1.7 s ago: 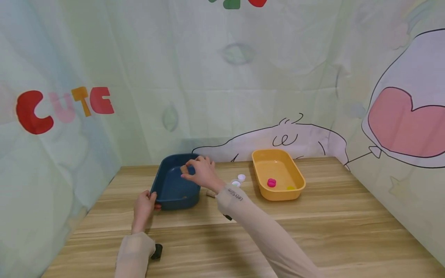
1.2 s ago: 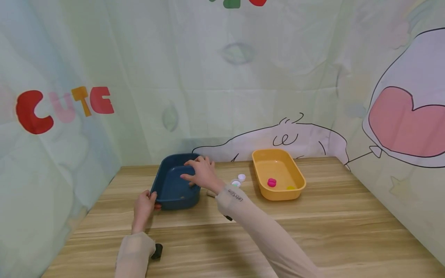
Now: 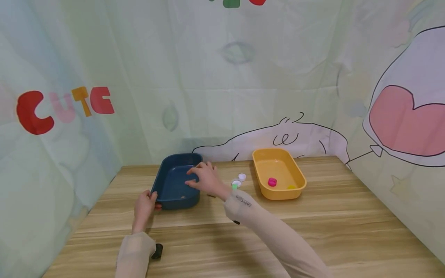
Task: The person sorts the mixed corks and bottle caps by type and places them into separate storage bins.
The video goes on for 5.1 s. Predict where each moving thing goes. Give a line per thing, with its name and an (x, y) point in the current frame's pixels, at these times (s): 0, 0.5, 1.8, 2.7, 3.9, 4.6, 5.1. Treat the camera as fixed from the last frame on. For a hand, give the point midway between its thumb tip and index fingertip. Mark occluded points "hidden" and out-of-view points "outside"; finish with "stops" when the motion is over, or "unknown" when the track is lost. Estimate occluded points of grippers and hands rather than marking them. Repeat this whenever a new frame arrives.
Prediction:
right hand: (179, 179) (183, 185) (209, 191) (223, 186) (227, 184) (225, 187) (224, 187)

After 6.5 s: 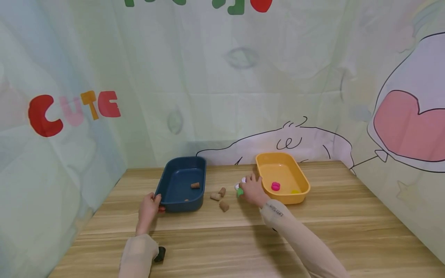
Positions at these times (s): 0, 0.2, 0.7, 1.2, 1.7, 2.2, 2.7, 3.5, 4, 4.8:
green bottle cap: (240, 192) (241, 192) (242, 191) (241, 189) (239, 185) (241, 178) (243, 174) (251, 170) (257, 168) (270, 167)
right hand: (231, 190) (231, 191) (232, 191) (231, 189) (230, 184) (231, 179) (233, 174) (242, 170) (247, 169) (260, 167)

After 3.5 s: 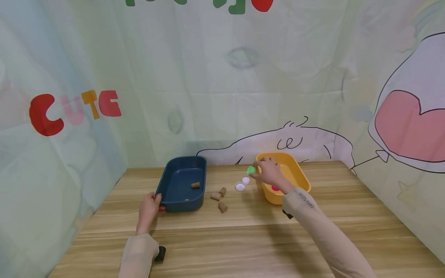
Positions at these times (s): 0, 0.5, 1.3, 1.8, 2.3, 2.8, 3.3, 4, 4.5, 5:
green bottle cap: (251, 170) (257, 168) (271, 166) (277, 166) (284, 169) (286, 171) (293, 187) stops
right hand: (242, 170) (248, 168) (261, 167) (268, 167) (274, 170) (276, 172) (277, 171) (275, 171) (271, 172) (266, 175)

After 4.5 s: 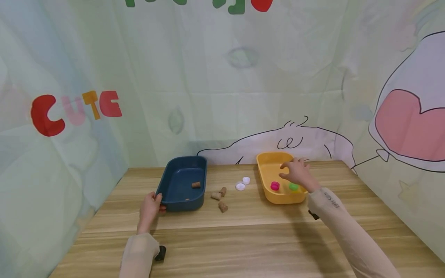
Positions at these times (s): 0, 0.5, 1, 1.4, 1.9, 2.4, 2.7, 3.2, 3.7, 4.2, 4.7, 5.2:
right hand: (271, 172) (267, 175) (261, 177) (256, 178) (251, 179) (245, 182) (241, 186) (233, 191) (225, 196) (221, 198) (218, 201) (214, 202)

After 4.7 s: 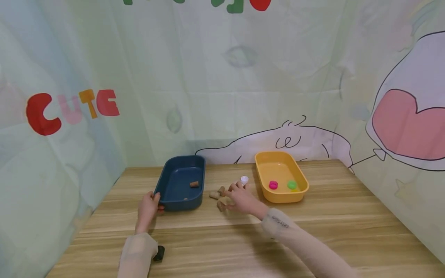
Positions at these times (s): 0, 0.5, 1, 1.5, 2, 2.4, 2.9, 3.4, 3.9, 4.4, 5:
brown cork: (221, 205) (221, 205) (221, 205) (221, 205) (221, 205) (221, 204) (221, 204) (221, 201) (218, 198) (212, 195) (203, 190)
right hand: (216, 200) (212, 201) (212, 202) (211, 202) (212, 201) (212, 201) (212, 201) (212, 200) (208, 197) (203, 195) (195, 190)

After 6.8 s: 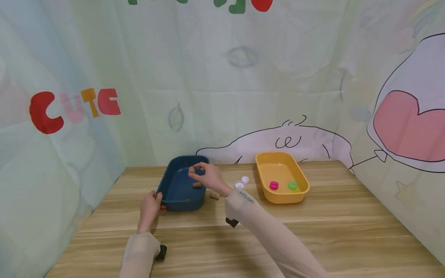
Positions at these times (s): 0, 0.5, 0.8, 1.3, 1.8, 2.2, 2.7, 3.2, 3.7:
brown cork: (192, 171) (198, 190) stops
right hand: (184, 170) (187, 173) (188, 173) (188, 175) (189, 180) (192, 183) (197, 185) (201, 186) (206, 187)

